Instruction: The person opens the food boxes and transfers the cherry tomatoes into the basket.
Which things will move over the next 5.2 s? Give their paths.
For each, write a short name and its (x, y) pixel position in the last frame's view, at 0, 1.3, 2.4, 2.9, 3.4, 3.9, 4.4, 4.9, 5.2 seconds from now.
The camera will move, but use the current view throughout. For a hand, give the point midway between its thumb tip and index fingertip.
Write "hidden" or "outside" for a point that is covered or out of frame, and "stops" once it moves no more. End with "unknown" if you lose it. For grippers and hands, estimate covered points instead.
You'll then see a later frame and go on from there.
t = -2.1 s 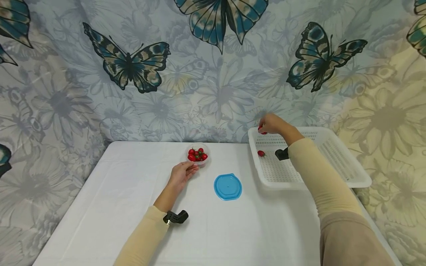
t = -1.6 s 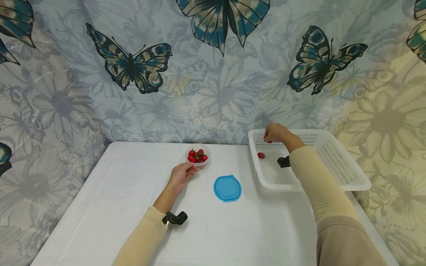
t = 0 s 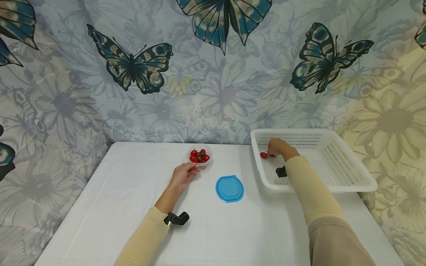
right hand: (276, 153) (274, 138) (244, 135) (230, 137) (218, 144) (207, 151) (200, 157) (198, 159) (198, 160)

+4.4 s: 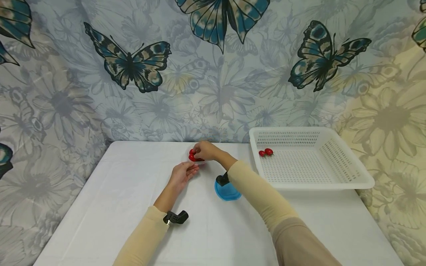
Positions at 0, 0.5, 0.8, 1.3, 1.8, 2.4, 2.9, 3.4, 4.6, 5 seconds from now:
red cherry tomato: hidden hidden hidden hidden hidden (197, 152) (197, 151) (199, 148) (214, 129) (222, 126)
right hand: (199, 155) (196, 158) (196, 158) (196, 158) (197, 158) (198, 157) (198, 155) (200, 152) (217, 130) (226, 127)

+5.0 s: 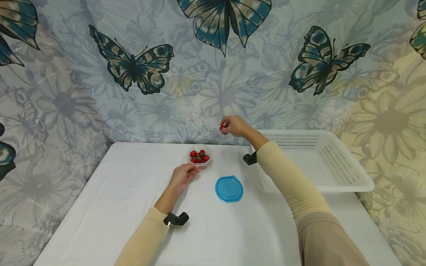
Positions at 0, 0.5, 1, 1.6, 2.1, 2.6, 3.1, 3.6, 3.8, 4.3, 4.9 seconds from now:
red cherry tomato: (223, 128) (235, 127) (248, 128) (265, 133) (274, 137) (280, 143) (279, 150) (278, 154) (278, 155) stops
right hand: (227, 129) (240, 127) (252, 128) (269, 132) (278, 135) (284, 141) (283, 149) (282, 153) (283, 153) (282, 157) (285, 152)

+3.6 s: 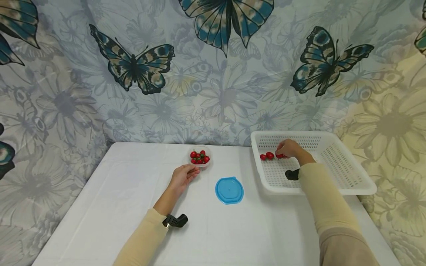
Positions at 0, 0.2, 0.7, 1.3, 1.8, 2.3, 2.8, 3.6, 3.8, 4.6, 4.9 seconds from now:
right hand: (284, 154) (284, 154) (283, 158) (286, 153) (282, 147) (273, 141) (265, 138) (249, 135) (243, 136) (220, 142) (213, 147)

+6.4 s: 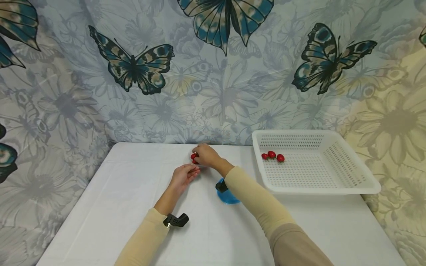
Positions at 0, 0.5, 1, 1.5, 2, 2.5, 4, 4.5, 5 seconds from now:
red cherry tomato: (194, 156) (194, 156) (194, 156) (195, 155) (197, 152) (200, 147) (220, 130) (229, 127) (238, 126)
right hand: (199, 156) (200, 157) (200, 157) (199, 156) (201, 153) (204, 149) (224, 132) (234, 129) (243, 128)

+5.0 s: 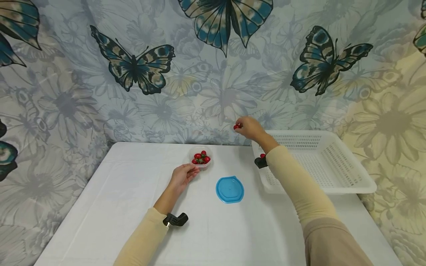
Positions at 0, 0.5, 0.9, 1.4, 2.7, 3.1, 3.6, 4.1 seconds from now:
red cherry tomato: (237, 126) (255, 128) (263, 134) (268, 141) (272, 161) stops
right hand: (242, 128) (260, 130) (268, 136) (273, 144) (277, 162) (276, 164) (277, 157) (271, 142)

